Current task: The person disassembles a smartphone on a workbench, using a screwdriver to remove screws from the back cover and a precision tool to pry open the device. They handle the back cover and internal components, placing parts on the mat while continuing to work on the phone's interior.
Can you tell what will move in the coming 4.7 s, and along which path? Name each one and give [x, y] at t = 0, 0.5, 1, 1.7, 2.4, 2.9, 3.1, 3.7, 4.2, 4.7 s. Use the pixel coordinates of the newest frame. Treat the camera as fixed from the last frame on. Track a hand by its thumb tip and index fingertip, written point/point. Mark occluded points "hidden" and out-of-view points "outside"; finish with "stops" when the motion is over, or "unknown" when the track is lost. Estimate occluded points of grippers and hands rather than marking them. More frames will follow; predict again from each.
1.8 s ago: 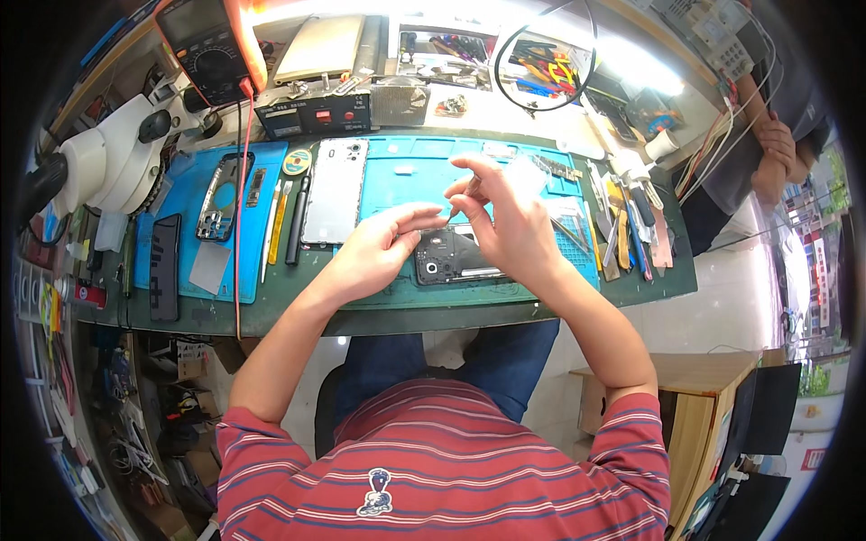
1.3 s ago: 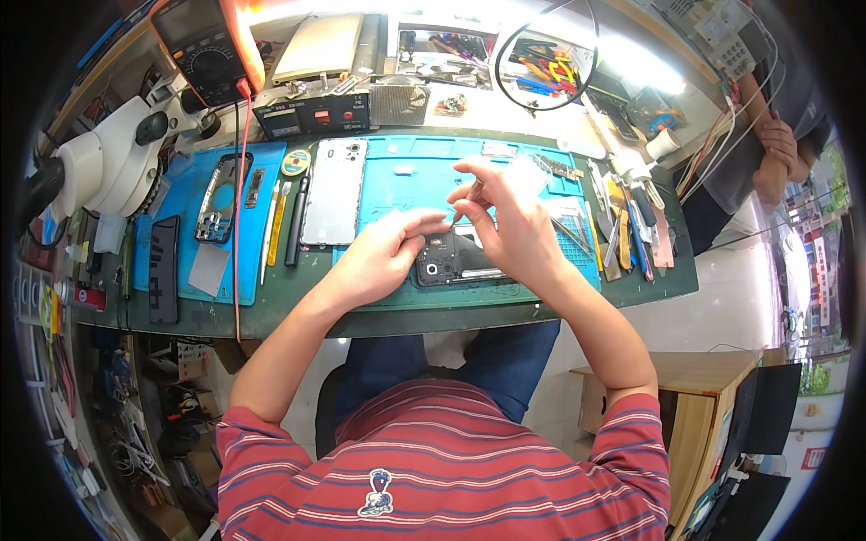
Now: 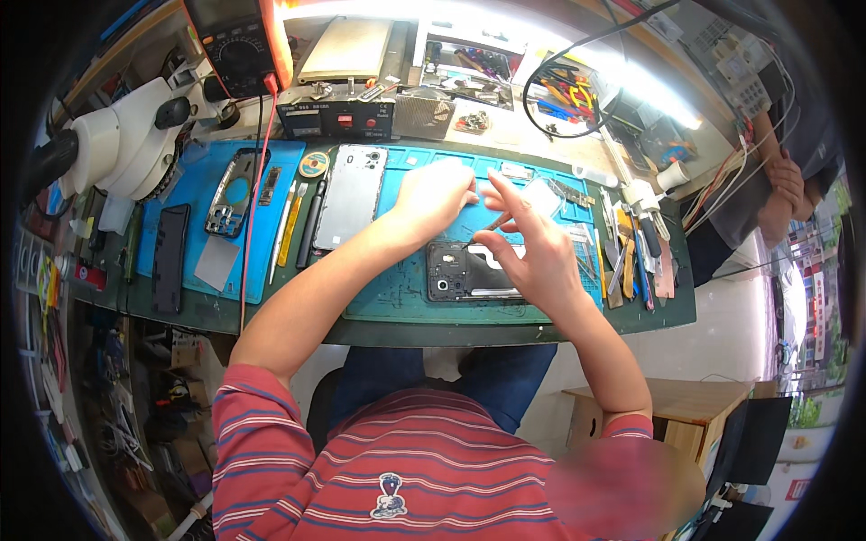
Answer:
slim metal precision screwdriver: [497, 225] [489, 216] [513, 192] [503, 206] [457, 269] [459, 277] [462, 273] [457, 275] [456, 271] [521, 203]
left hand: [471, 199]/[465, 190] [468, 194]/[463, 193] [459, 217]/[466, 197] [453, 231]/[463, 208] [413, 304]/[430, 270] [408, 301]/[420, 266] [407, 298]/[424, 272] [414, 305]/[427, 282] [406, 306]/[426, 284] [399, 310]/[429, 281]
right hand: [489, 232]/[488, 176] [487, 224]/[475, 168] [512, 192]/[527, 138] [502, 209]/[510, 155] [458, 278]/[445, 235] [454, 285]/[440, 241] [457, 280]/[445, 225] [442, 290]/[429, 230] [451, 281]/[431, 222] [528, 198]/[541, 155]

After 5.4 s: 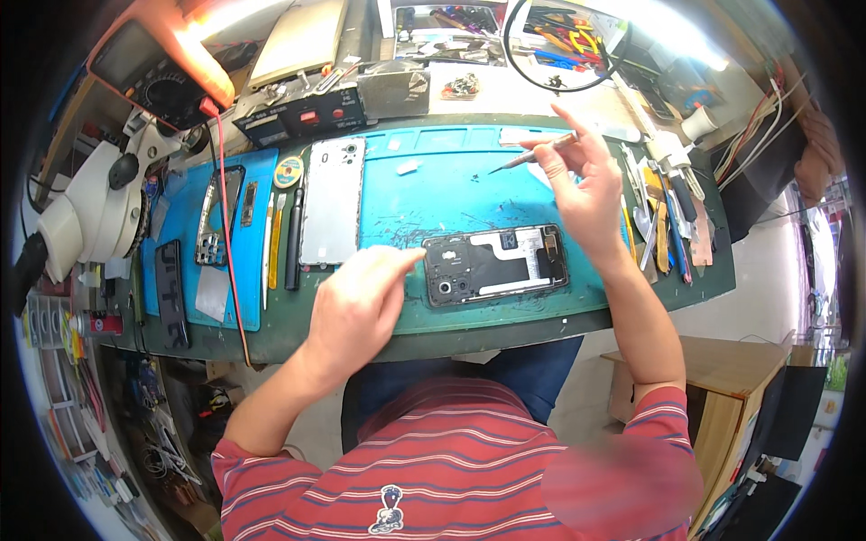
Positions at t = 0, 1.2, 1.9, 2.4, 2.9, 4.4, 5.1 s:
slim metal precision screwdriver: [533, 154] [522, 169] [525, 166] [499, 183] [462, 238] [442, 240] [536, 152]
left hand: [401, 275]/[419, 250] [460, 195]/[454, 163] [456, 195]/[449, 168] [434, 208]/[429, 186] [421, 271]/[428, 245] [417, 267]/[423, 236] [449, 201]/[447, 186]
right hand: [534, 151]/[545, 107] [525, 163]/[536, 117] [536, 160]/[542, 117] [506, 180]/[515, 125] [454, 243]/[431, 196] [441, 255]/[408, 181] [541, 145]/[553, 108]

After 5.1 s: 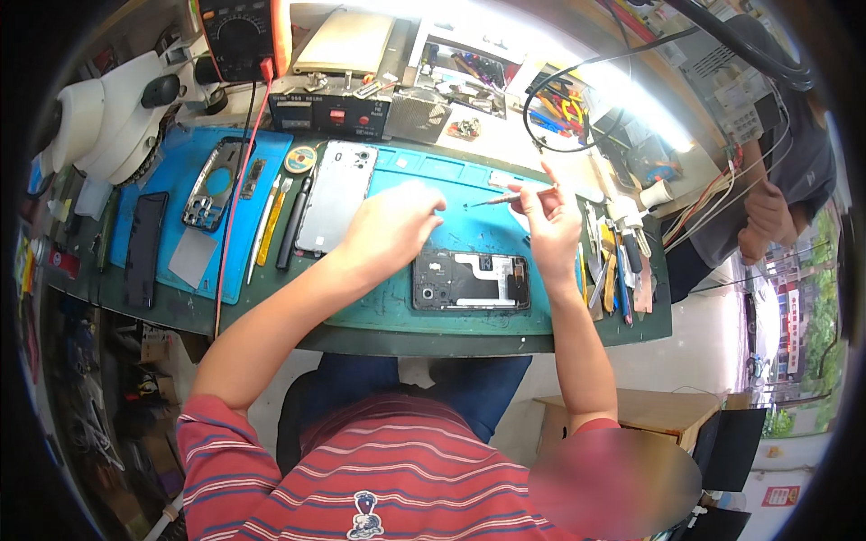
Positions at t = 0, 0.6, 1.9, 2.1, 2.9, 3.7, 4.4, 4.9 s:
slim metal precision screwdriver: [517, 196] [504, 198] [477, 276] [484, 278] [486, 281] [481, 286] [521, 186] [503, 194]
left hand: [436, 223]/[437, 210] [452, 216]/[446, 208] [422, 307]/[445, 288] [424, 308]/[453, 294] [392, 275]/[417, 234] [397, 270]/[417, 230] [439, 207]/[438, 195] [448, 218]/[449, 203]
right hand: [523, 191]/[538, 162] [511, 192]/[527, 159] [474, 278]/[475, 223] [478, 284]/[478, 229] [473, 291]/[470, 240] [474, 291]/[464, 238] [530, 185]/[544, 153] [507, 189]/[521, 158]

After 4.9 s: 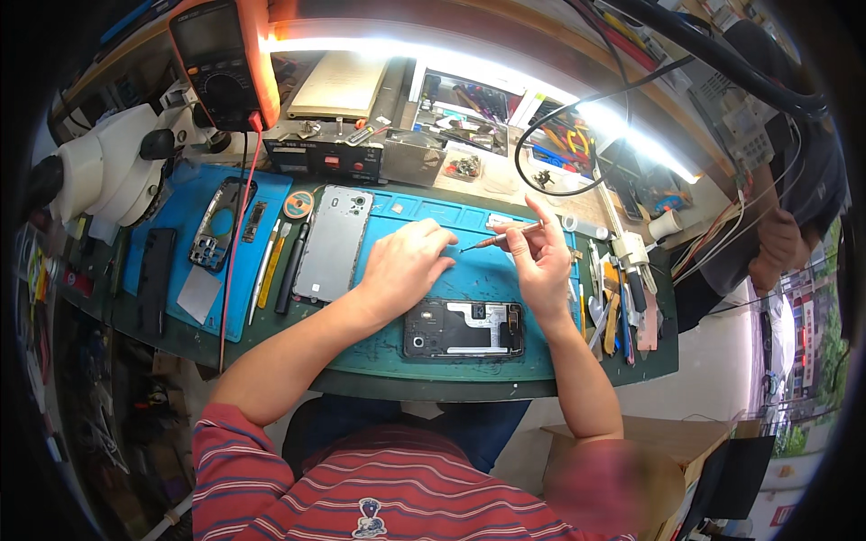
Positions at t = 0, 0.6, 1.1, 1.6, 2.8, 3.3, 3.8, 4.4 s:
slim metal precision screwdriver: [503, 237] [505, 240] [504, 243] [518, 259] [554, 338] [559, 303] [540, 290] [462, 279]
left hand: [448, 261]/[450, 246] [451, 259]/[448, 254] [454, 261]/[449, 255] [468, 280]/[465, 260] [491, 339]/[518, 339] [485, 314]/[521, 304] [458, 293]/[501, 292] [403, 292]/[438, 287]
right hand: [507, 232]/[522, 198] [505, 237]/[523, 200] [508, 241]/[523, 203] [518, 258]/[539, 218] [549, 334]/[562, 294] [552, 300]/[570, 258] [533, 286]/[553, 240] [457, 271]/[458, 224]

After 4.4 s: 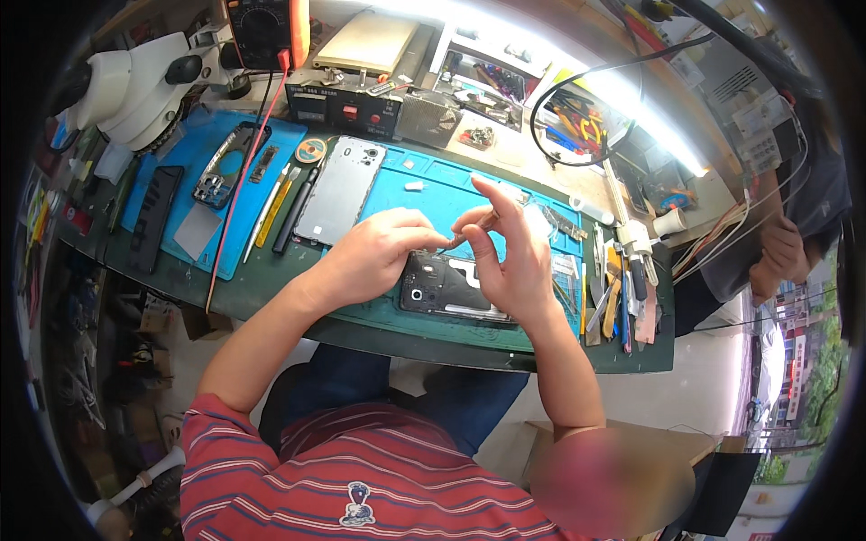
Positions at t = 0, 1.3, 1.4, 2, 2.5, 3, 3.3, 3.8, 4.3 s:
slim metal precision screwdriver: [468, 233] [456, 230] [455, 230] [454, 227] [453, 227] [500, 205] [493, 208] [477, 220] [475, 225]
left hand: [405, 246]/[442, 244] [378, 216]/[407, 206] [377, 215]/[406, 204] [398, 233]/[427, 219] [397, 238]/[424, 222] [402, 231]/[424, 218] [424, 239]/[429, 218] [429, 243]/[423, 235] [428, 244]/[418, 235]
right hand: [464, 226]/[471, 176] [446, 234]/[446, 175] [450, 234]/[448, 174] [450, 230]/[443, 173] [452, 227]/[448, 175] [504, 198]/[518, 169] [497, 201]/[513, 168] [479, 218]/[495, 172] [477, 229]/[488, 172]

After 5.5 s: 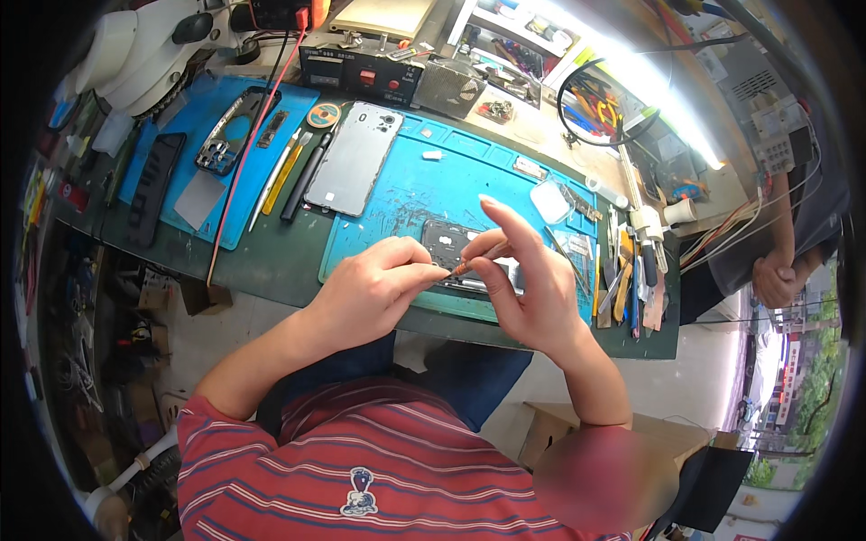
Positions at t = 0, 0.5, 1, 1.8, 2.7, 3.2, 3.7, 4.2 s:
slim metal precision screwdriver: [482, 256] [466, 262] [465, 264] [466, 260] [530, 178] [522, 182] [530, 185] [478, 240]
left hand: [424, 283]/[442, 272] [418, 282]/[437, 273] [413, 261]/[432, 233] [414, 262]/[433, 239] [457, 193]/[461, 178] [469, 200]/[464, 190] [473, 208]/[467, 198] [419, 258]/[450, 253]
right hand: [476, 259]/[482, 195] [461, 268]/[451, 212] [465, 273]/[454, 212] [453, 272]/[446, 202] [534, 172]/[553, 144] [526, 177]/[545, 143] [531, 183]/[553, 144] [479, 245]/[484, 177]

